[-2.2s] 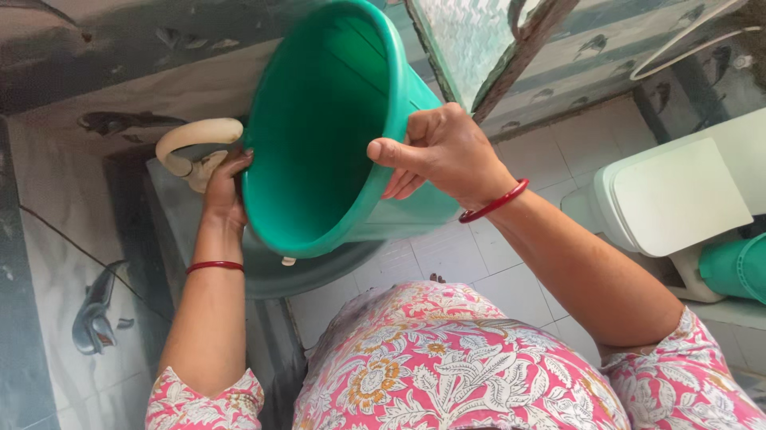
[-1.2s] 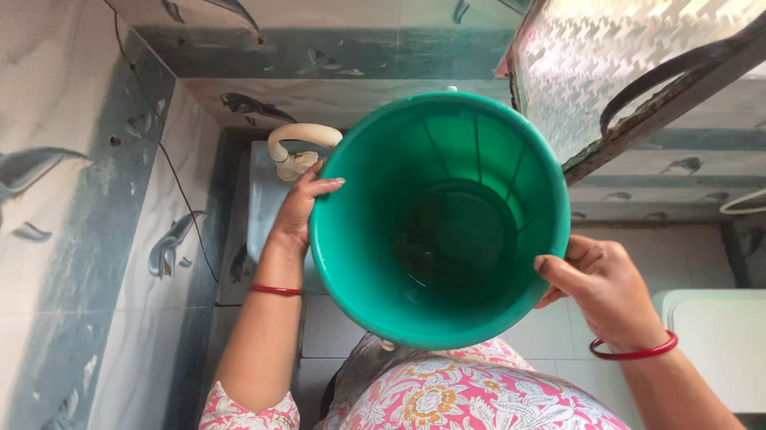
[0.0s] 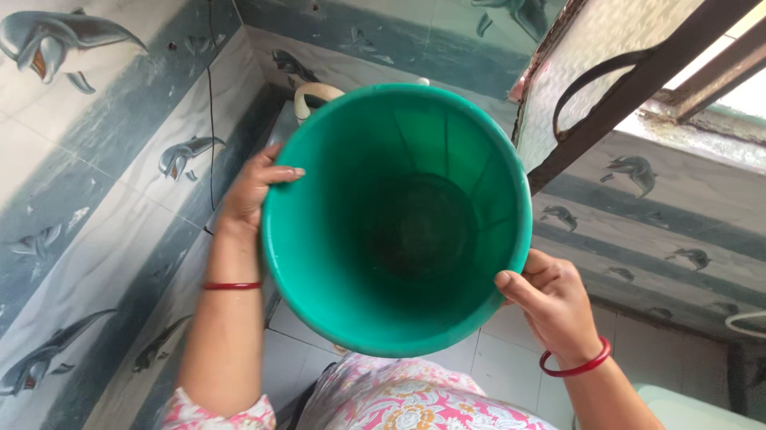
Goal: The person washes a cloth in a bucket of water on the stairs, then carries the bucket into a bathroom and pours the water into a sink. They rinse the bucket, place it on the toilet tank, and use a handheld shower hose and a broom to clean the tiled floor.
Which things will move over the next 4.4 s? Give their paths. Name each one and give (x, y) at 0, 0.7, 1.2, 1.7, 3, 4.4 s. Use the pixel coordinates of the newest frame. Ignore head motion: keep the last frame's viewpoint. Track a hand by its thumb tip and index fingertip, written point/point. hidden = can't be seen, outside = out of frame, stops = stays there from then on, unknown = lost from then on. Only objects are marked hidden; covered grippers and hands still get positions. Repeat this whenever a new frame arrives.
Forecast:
open green plastic bucket: (396, 221) (426, 248) (403, 220) (414, 164) (406, 259) (459, 293)
left hand: (295, 172)/(303, 151) (353, 224)/(355, 204) (332, 219)/(333, 207) (346, 199)/(354, 192) (326, 180)/(323, 187) (371, 168)/(382, 172)
right hand: (502, 273)/(495, 274) (388, 214)/(392, 234) (302, 175)/(315, 193) (262, 146)/(272, 165) (483, 323)/(464, 333) (522, 344)/(504, 362)

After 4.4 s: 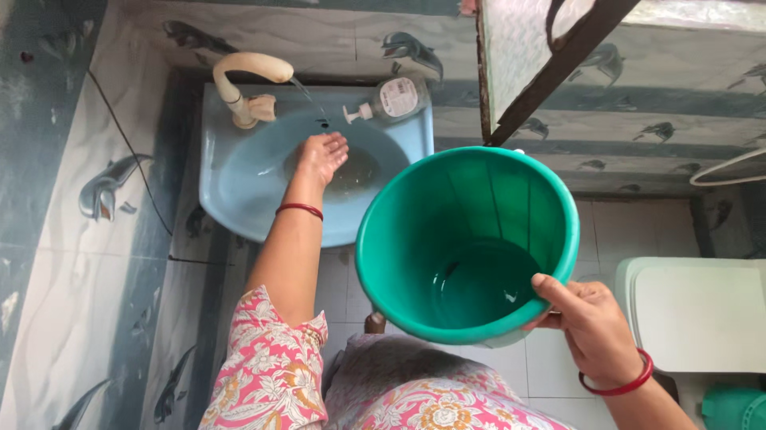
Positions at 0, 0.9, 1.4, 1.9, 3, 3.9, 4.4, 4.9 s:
open green plastic bucket: (468, 246) (461, 234) (435, 227) (436, 225) stops
cream swivel faucet: (245, 72) (245, 72) (245, 72) (245, 72) (245, 72) (245, 72) (245, 72) (257, 92)
left hand: (327, 135)/(340, 136) (310, 113)/(317, 118) (304, 85)/(307, 90) (325, 120)/(328, 126) (332, 122)/(340, 129) (300, 111)/(298, 115) (316, 84)/(305, 93) (265, 80)/(256, 61)
right hand: (546, 279)/(532, 301) (537, 251)/(520, 278) (481, 224)/(468, 255) (466, 212)/(453, 247) (470, 207)/(458, 238) (470, 204)/(456, 235) (470, 204)/(458, 236) (475, 201)/(462, 233)

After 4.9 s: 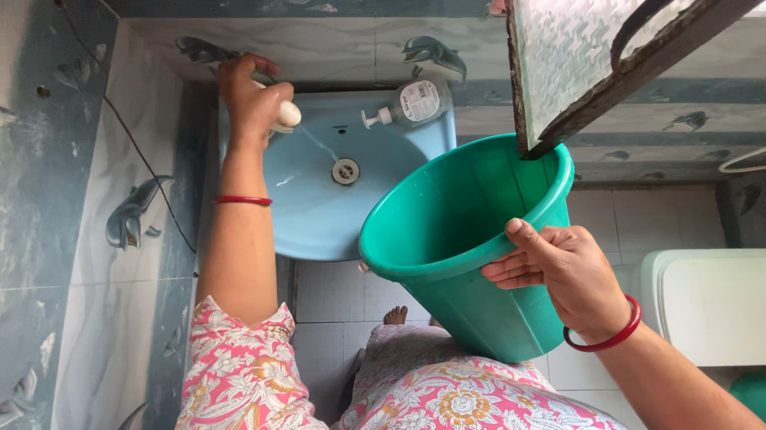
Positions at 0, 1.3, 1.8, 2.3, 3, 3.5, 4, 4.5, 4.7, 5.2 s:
open green plastic bucket: (472, 242) (470, 250) (470, 254) (478, 252) (502, 238) (589, 243) (667, 260) (686, 273) (663, 273) (622, 278)
cream swivel faucet: (275, 105) (262, 108) (262, 108) (262, 108) (257, 111) (253, 106) (248, 108) (248, 106) (252, 106) (260, 109)
left hand: (284, 94)/(274, 74) (315, 114)/(310, 125) (313, 150)/(321, 155) (342, 144)/(341, 144) (294, 119)/(296, 113) (303, 135)/(298, 111) (294, 131)/(294, 121) (288, 126)/(291, 116) (290, 124)/(296, 113) (378, 169)/(375, 156)
right hand: (518, 223)/(503, 255) (522, 224)/(507, 254) (521, 225)/(503, 258) (533, 232)/(519, 260) (562, 236)/(541, 263) (671, 240)/(633, 253) outside/(727, 273) outside/(737, 285) outside/(713, 286) (703, 276)/(660, 285)

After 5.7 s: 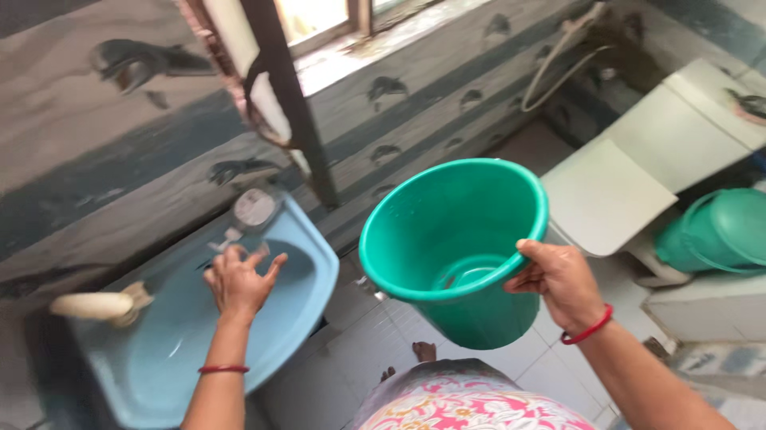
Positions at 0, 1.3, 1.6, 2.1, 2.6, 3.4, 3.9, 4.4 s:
open green plastic bucket: (457, 248) (587, 249) (623, 224) (638, 202) (640, 195) stops
framed frosted glass window panel: (263, 84) (298, 43) hidden hidden hidden hidden hidden hidden
left hand: (285, 258)/(258, 244) (422, 55)/(400, 49) (525, 15)/(506, 9) (561, 26)/(553, 23) (565, 61)/(569, 63) (624, 33)/(603, 47) (707, 42)/(672, 67) (730, 106)/(720, 100)
right hand: (526, 242)/(515, 261) (671, 230)/(653, 242) (680, 217)/(666, 228) (659, 223)/(643, 227) (616, 224)/(597, 236) (737, 136)/(744, 123) outside outside

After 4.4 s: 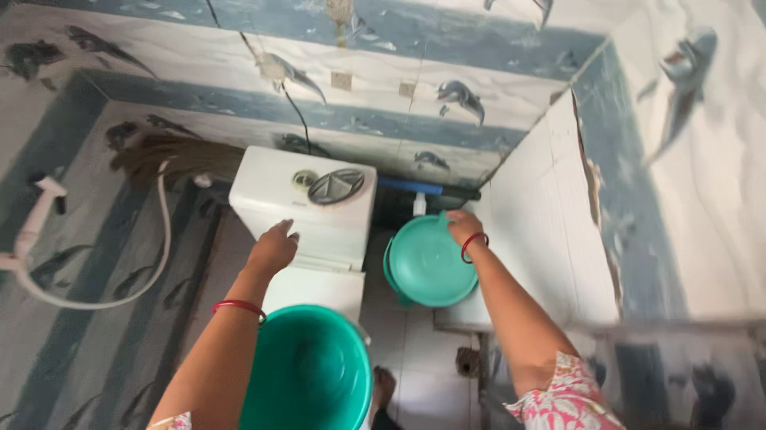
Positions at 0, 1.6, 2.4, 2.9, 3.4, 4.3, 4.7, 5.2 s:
blue-handled grass broom: (393, 184) (343, 133) (254, 192) (154, 259) (86, 366) (137, 282) (194, 247) (222, 244)
white handheld sprayer with hose: (38, 215) (38, 215) (78, 205) outside outside outside outside (62, 354)
left hand: (296, 234)/(289, 219) (299, 218)/(290, 201) (88, 227)/(70, 212) outside outside outside (17, 385)/(22, 379) (68, 362)/(73, 356)
right hand: (448, 223)/(446, 214) (414, 146)/(408, 120) unknown

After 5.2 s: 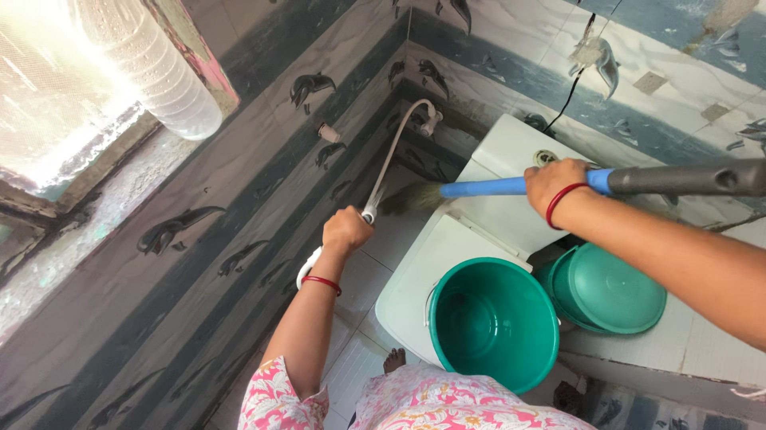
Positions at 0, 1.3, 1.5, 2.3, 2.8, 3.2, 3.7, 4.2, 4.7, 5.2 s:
blue-handled grass broom: (539, 184) (405, 230) (402, 227) (422, 232) (443, 267) (440, 196) (431, 255) (431, 200) (408, 277) (431, 201)
white handheld sprayer with hose: (365, 216) (360, 204) (361, 203) (371, 201) (367, 196) (371, 204) (375, 194) (375, 201) (359, 209) (337, 223)
left hand: (366, 224)/(361, 221) (359, 214)/(358, 208) (361, 212)/(359, 206) (369, 207)/(367, 207) (365, 201)/(362, 201) (368, 211)/(364, 209) (371, 200)/(369, 198) (373, 208)/(369, 207) (357, 217)/(356, 215) (332, 233)/(330, 230)
right hand: (539, 183)/(539, 176) (393, 234)/(394, 239) (390, 228)/(391, 231) (439, 265)/(444, 259) (491, 279)/(473, 268) (444, 222)/(448, 226) (463, 265)/(455, 264) (437, 223)/(442, 223) (448, 281)/(433, 278) (451, 223)/(454, 223)

